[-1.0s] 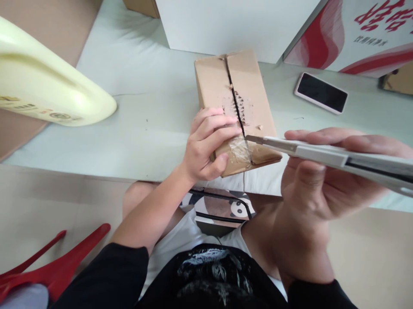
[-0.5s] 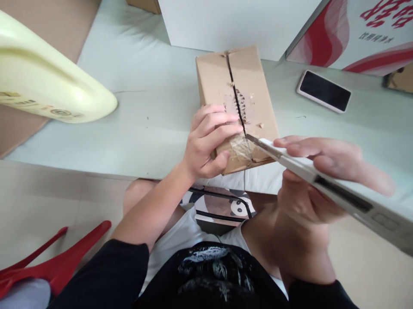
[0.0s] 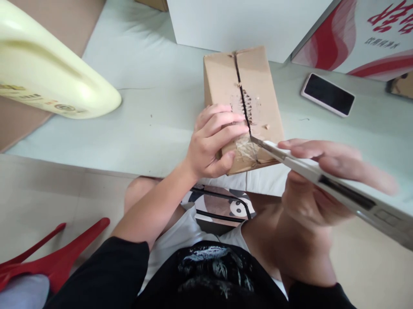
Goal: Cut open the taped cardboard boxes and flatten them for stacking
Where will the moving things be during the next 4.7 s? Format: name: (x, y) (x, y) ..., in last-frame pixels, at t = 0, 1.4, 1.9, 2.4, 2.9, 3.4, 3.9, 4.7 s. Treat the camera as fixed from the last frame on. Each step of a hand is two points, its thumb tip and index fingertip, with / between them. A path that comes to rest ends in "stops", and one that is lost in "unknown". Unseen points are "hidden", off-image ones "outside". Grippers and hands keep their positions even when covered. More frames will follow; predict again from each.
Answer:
small cardboard box with torn tape: (244, 107) (245, 108) (245, 107) (244, 108) (247, 107) (248, 106) (249, 101) (254, 98)
white utility knife: (339, 187) (343, 199) (345, 197) (354, 125) hidden hidden hidden hidden
left hand: (233, 159)/(250, 133) (235, 158)/(246, 132) (235, 158)/(246, 134) (233, 157)/(243, 133) (234, 153)/(244, 133) (230, 148)/(251, 144) (242, 162)/(255, 149) (248, 163)/(267, 140)

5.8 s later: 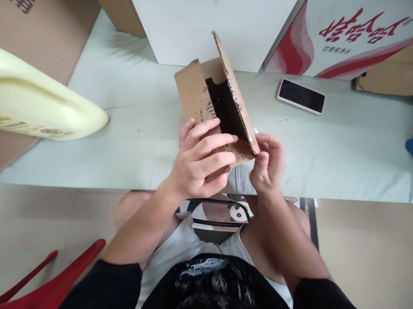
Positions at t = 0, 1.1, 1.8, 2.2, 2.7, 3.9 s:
small cardboard box with torn tape: (217, 107) (218, 108) (218, 107) (218, 106) hidden (226, 105)
left hand: (222, 168)/(232, 163) (224, 165)/(250, 137) (223, 166)/(244, 135) (228, 168)/(244, 141) unknown
right hand: (258, 156)/(253, 140) (258, 153)/(253, 144) (259, 153)/(254, 143) (260, 154)/(254, 142) (249, 140)/(234, 146) (240, 153)/(263, 126)

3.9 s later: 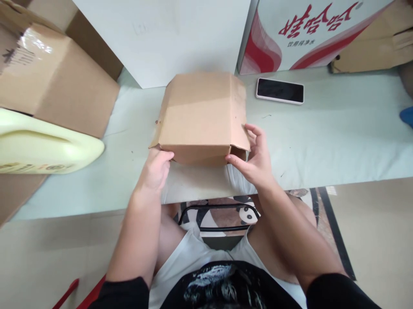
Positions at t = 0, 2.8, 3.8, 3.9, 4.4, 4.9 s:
small cardboard box with torn tape: (201, 116) (184, 142) (181, 113) (181, 102) (202, 125) (215, 127)
right hand: (224, 158)/(242, 128) (249, 142)/(254, 130) (238, 145)/(238, 148) (236, 144)/(237, 145) (247, 140)/(246, 138) (254, 150)/(251, 147)

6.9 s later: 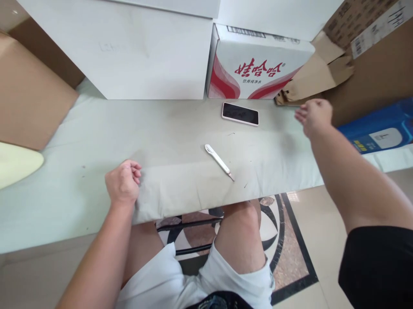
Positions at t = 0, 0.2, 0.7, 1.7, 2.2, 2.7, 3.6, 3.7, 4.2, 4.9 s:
narrow cardboard box with clear tape: (32, 99) (32, 99) (32, 99) (25, 90) (144, 124) (157, 147) (141, 142) (142, 144) (154, 153) (153, 156)
left hand: (131, 170)/(141, 170) (132, 169)/(141, 169) (84, 167)/(103, 164) outside (71, 100)/(79, 65) (127, 78)/(142, 105) (83, 154)/(79, 136) (86, 161)/(82, 140) (58, 177)/(85, 151) (88, 161)/(73, 117)
right hand: (302, 101)/(308, 103) (252, 131)/(253, 131) (171, 174)/(169, 174) (173, 175)/(173, 178) (180, 171)/(181, 170) (191, 178)/(211, 134) (193, 156)/(186, 143) (191, 158)/(182, 142) (202, 154)/(201, 149) (213, 171)/(204, 170)

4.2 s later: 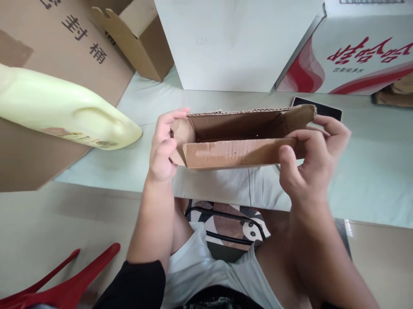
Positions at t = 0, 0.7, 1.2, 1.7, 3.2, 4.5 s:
white utility knife: (282, 164) (282, 164) (282, 164) (282, 164) (282, 164) (318, 167)
narrow cardboard box with clear tape: (239, 137) (239, 139) (237, 138) (236, 138) (226, 133) (243, 158)
left hand: (178, 143)/(185, 126) (199, 134)/(189, 96) (209, 141)/(189, 107) (197, 136)/(195, 135) (215, 150)/(224, 135) (234, 174)/(239, 143)
right hand: (284, 147)/(281, 142) (301, 167)/(281, 164) (281, 150)/(307, 122) (294, 147)/(286, 130) (256, 163)/(245, 148) (280, 162)/(300, 159)

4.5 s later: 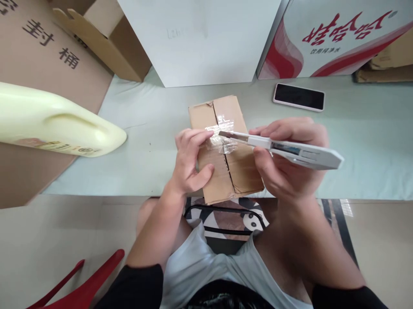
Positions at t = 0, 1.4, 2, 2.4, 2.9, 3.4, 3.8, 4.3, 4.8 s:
white utility knife: (287, 149) (279, 149) (283, 150) (287, 159) (304, 131) (315, 113) (262, 141) hidden hidden
narrow cardboard box with clear tape: (226, 150) (225, 150) (223, 150) (224, 149) (225, 150) (217, 140) (203, 119) (219, 121) (233, 123)
left hand: (214, 167)/(216, 135) (212, 163)/(219, 147) (210, 161)/(218, 147) (210, 161)/(219, 147) (210, 160)/(219, 146) (197, 153)/(205, 133) (175, 130)/(176, 120) (174, 132)/(192, 129) unknown
right hand: (253, 149)/(268, 143) (248, 149)/(261, 140) (251, 152)/(260, 147) (251, 158)/(258, 155) unknown

